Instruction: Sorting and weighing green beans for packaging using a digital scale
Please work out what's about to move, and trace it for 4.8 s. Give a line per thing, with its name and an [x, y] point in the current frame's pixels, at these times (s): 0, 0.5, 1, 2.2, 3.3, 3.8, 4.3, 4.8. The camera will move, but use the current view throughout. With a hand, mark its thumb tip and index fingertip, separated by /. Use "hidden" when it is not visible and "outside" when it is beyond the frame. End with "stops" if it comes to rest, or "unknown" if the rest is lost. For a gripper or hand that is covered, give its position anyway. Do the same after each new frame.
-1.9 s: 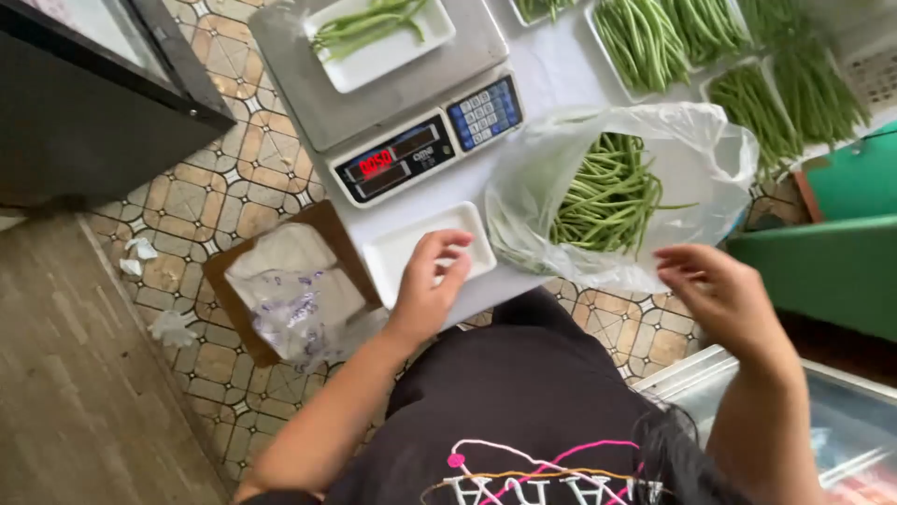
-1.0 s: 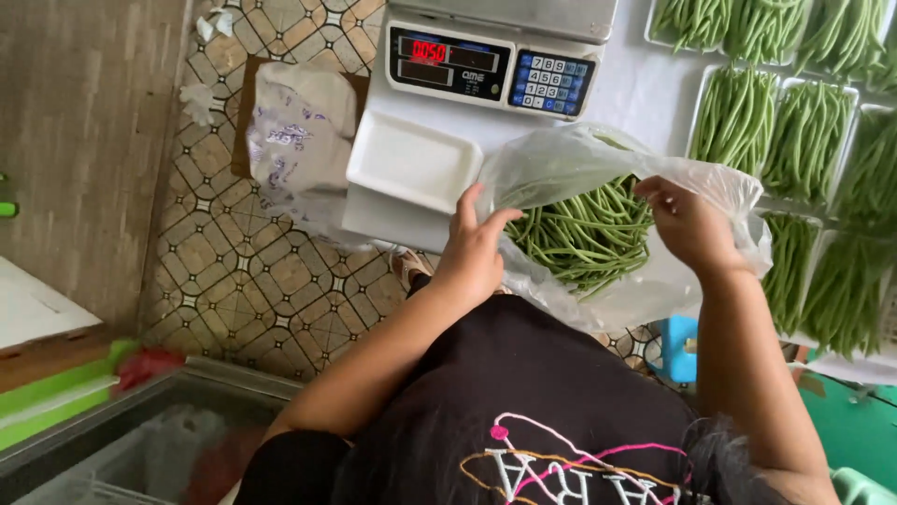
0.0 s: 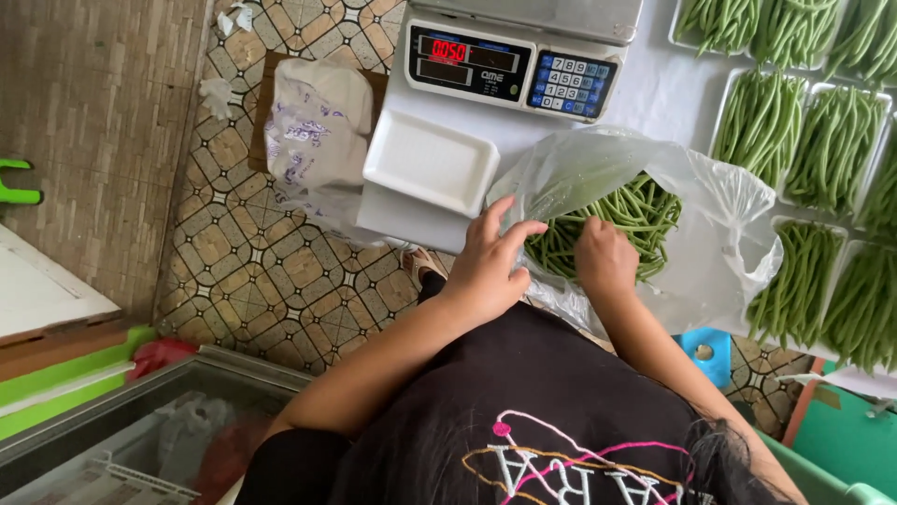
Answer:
small bunch of green beans: hidden hidden hidden [512, 243] [526, 232] [549, 245] [626, 243] [634, 242]
left hand: [515, 273]/[540, 231] [555, 257]/[572, 224] [555, 256]/[567, 233] [524, 217]/[547, 212] [523, 195]/[541, 199] [562, 217]/[575, 219] [645, 238]/[657, 228] [640, 235]/[666, 234]
right hand: [588, 240]/[594, 238] [615, 247]/[621, 232] [595, 240]/[604, 235] [581, 227]/[576, 220] [570, 239]/[570, 234] [596, 227]/[601, 220] [639, 231]/[643, 236] [668, 252]/[663, 246]

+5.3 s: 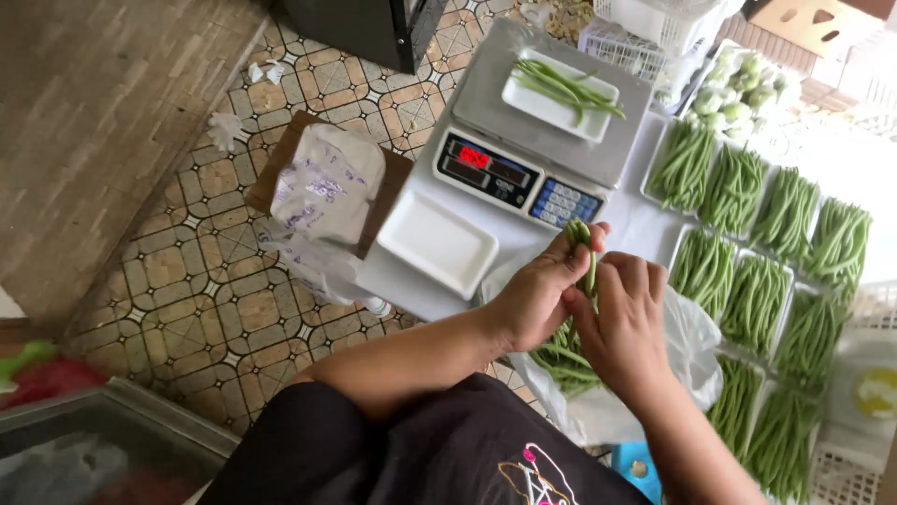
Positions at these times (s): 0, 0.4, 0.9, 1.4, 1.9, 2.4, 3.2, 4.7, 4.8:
small bunch of green beans: [584, 260] [553, 120] [556, 85] [550, 82] [558, 95] stops
left hand: [585, 246]/[597, 251] [494, 135]/[493, 120] [369, 148]/[381, 145] [372, 161]/[382, 155] [372, 169]/[381, 163] [548, 283]/[562, 273] [508, 289]/[554, 269] [636, 274]/[626, 270] [638, 277]/[630, 272]
right hand: [565, 292]/[592, 285] [561, 129]/[569, 131] [558, 95]/[562, 94] [547, 104]/[555, 77] [575, 90]/[584, 49] [609, 348]/[599, 346] [537, 312]/[555, 300] [623, 331]/[618, 324] [618, 327]/[612, 326]

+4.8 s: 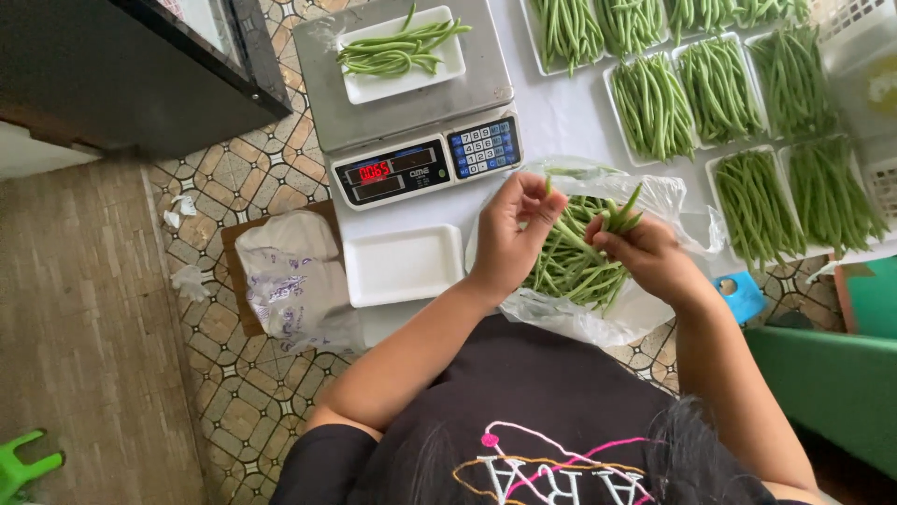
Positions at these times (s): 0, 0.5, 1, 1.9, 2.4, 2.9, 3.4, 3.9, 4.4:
handful of green beans: [617, 224] [596, 233] [521, 223] [521, 235] [474, 221] [355, 210] [359, 91] [376, 48] [376, 29]
left hand: [562, 197]/[554, 195] [597, 219]/[591, 203] [474, 158]/[498, 152] [487, 158]/[504, 156] [456, 151]/[479, 134] [337, 188]/[348, 177] [323, 165]/[313, 146] [344, 103]/[319, 64] [414, 89]/[371, 21]
right hand: [590, 236]/[585, 238] [577, 251]/[583, 252] [632, 242]/[625, 241] [536, 286]/[522, 277] [510, 266]/[481, 259] [399, 230]/[389, 183] [386, 104]/[395, 91] [412, 71]/[407, 50] [392, 78]/[372, 28]

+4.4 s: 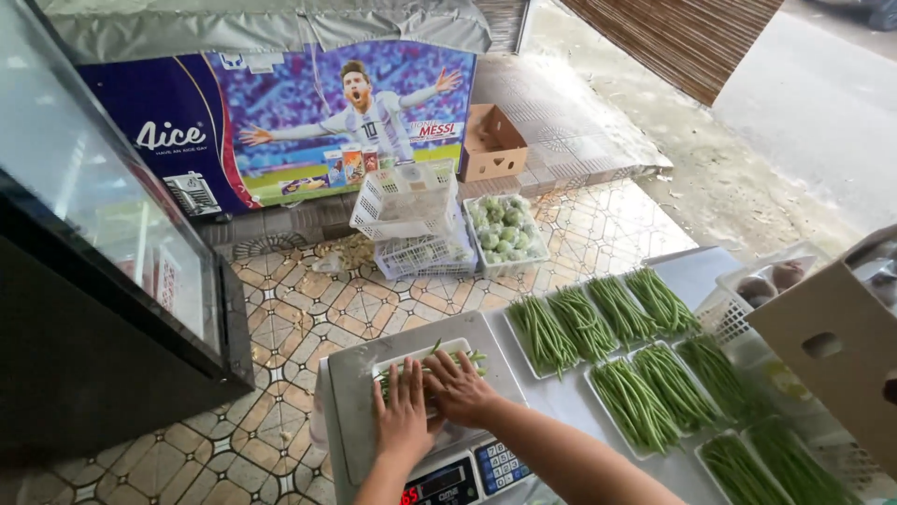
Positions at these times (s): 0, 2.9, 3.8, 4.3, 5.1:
left hand: [450, 416]/[414, 363] [481, 390]/[469, 371] outside outside outside
right hand: [432, 409]/[414, 367] outside outside outside outside

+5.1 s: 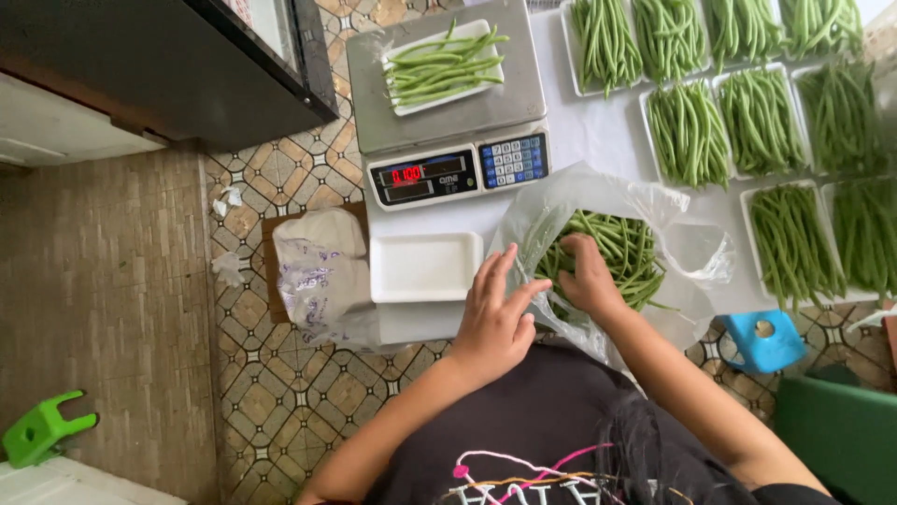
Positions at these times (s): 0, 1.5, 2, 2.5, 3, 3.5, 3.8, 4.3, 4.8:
handful of long green beans: hidden [602, 229] [612, 236] [608, 231] [607, 235] [606, 230] [616, 234] [634, 243] [628, 240]
left hand: [524, 314]/[546, 281] [569, 255]/[572, 254] [591, 244]/[586, 210] [585, 235]/[571, 229] [595, 253]/[575, 229] [589, 234]/[574, 217] [573, 224]/[572, 216] [504, 202]/[517, 199] [525, 205]/[546, 202]
right hand: [559, 272]/[563, 240] [597, 263]/[591, 231] [572, 265]/[572, 235] [575, 260]/[578, 234] [577, 261]/[579, 235] [582, 256]/[583, 231] [591, 254]/[587, 233] [614, 261]/[605, 255] [613, 260]/[602, 254]

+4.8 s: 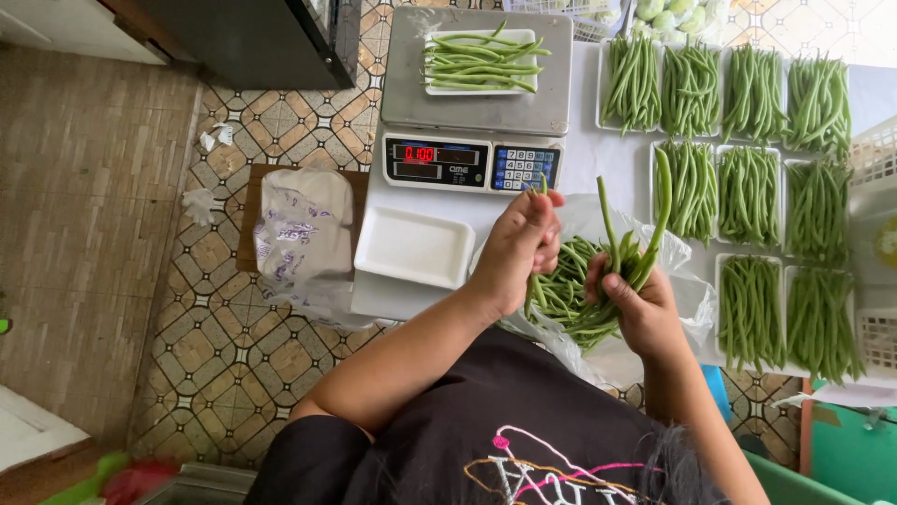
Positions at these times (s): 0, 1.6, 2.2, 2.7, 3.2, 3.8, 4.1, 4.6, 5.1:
handful of long green beans: [628, 260] [602, 258] [607, 267] [612, 276] [654, 256] [568, 239] [565, 244] [566, 245] [551, 240]
left hand: [545, 201]/[563, 205] [597, 268]/[607, 253] [577, 274]/[580, 250] [604, 293]/[624, 276] [596, 302]/[611, 292] [555, 207]/[578, 205] [557, 211]/[578, 203] [563, 219]/[583, 211] [544, 209]/[560, 206]

